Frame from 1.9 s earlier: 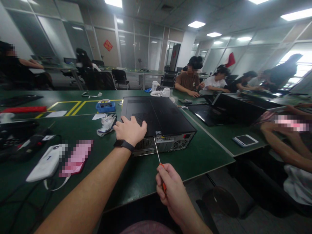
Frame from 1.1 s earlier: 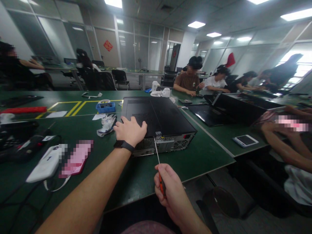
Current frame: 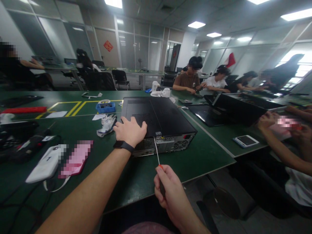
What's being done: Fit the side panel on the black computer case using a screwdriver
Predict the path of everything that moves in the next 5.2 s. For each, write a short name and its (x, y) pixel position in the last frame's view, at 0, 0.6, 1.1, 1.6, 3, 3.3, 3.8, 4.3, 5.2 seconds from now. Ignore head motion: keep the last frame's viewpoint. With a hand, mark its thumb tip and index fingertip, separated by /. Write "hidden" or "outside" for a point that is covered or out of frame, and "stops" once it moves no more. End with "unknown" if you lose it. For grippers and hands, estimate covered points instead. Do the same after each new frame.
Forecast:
left hand: (144, 121)/(132, 121) (144, 122)/(132, 121) (144, 122)/(132, 121) (144, 122)/(132, 121) (152, 170)/(148, 159) (159, 180)/(159, 192) (162, 181)/(164, 197) (157, 175)/(166, 192) (165, 178)/(168, 190)
right hand: (156, 164)/(156, 172) (158, 164)/(157, 173) (157, 164)/(158, 171) (159, 163)/(154, 171) (158, 163)/(151, 174) (157, 165)/(150, 174) (178, 140)/(176, 141) (160, 114)/(163, 111) (158, 116)/(162, 114)

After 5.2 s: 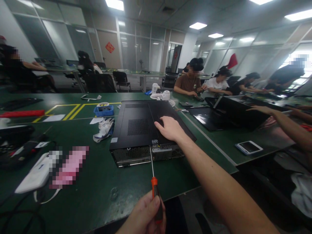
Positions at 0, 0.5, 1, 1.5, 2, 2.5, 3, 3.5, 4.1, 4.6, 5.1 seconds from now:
left hand: (159, 195)/(162, 207) (155, 193)/(161, 200) (154, 192)/(157, 199) (151, 184)/(159, 194) (152, 186)/(158, 196) (152, 184)/(164, 196) (154, 191)/(161, 198) (153, 191)/(163, 199) (153, 192)/(159, 199) (153, 190)/(160, 198) (150, 189)/(159, 198)
right hand: (155, 122)/(159, 119) (156, 122)/(159, 120) (156, 121)/(160, 119) (156, 121)/(160, 120) (156, 121)/(160, 120) (156, 121)/(160, 120) (156, 122)/(160, 120) (156, 122)/(160, 120) (162, 118)/(170, 117) (165, 119)/(177, 119) (166, 119)/(179, 119)

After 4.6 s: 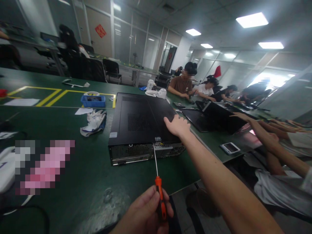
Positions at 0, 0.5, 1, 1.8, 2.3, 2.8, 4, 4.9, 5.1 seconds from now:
orange and black screwdriver: (158, 181) (157, 181) (154, 182) (151, 187) (148, 187) (146, 182) stops
left hand: (160, 190)/(166, 198) (158, 189)/(165, 198) (154, 189)/(161, 199) (152, 194)/(161, 206) (149, 195)/(157, 206) (146, 188)/(153, 196) (147, 184)/(157, 194) (149, 185)/(157, 196) (146, 183)/(157, 192)
right hand: (165, 117)/(176, 118) (167, 117)/(178, 118) (166, 118)/(177, 118) (165, 120)/(176, 122) (165, 119)/(172, 120) (163, 116)/(170, 119) (155, 116)/(162, 114) stops

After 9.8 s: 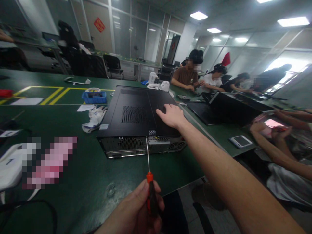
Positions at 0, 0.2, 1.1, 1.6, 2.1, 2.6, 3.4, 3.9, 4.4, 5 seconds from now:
right hand: (157, 109)/(164, 107) (157, 109)/(164, 107) (157, 109)/(164, 107) (149, 119)/(158, 106) stops

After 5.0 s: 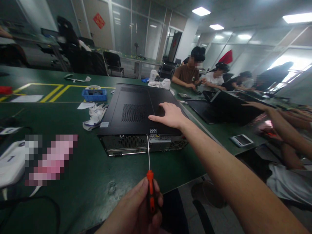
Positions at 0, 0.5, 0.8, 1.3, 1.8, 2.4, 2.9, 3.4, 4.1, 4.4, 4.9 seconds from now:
left hand: (150, 178)/(158, 190) (150, 176)/(159, 187) (149, 175)/(160, 186) (151, 177)/(159, 189) (150, 176)/(158, 187) (150, 176)/(158, 186) (153, 179)/(158, 183) (150, 175)/(158, 182) (151, 177)/(156, 186) (149, 176)/(156, 182) (149, 175)/(156, 182)

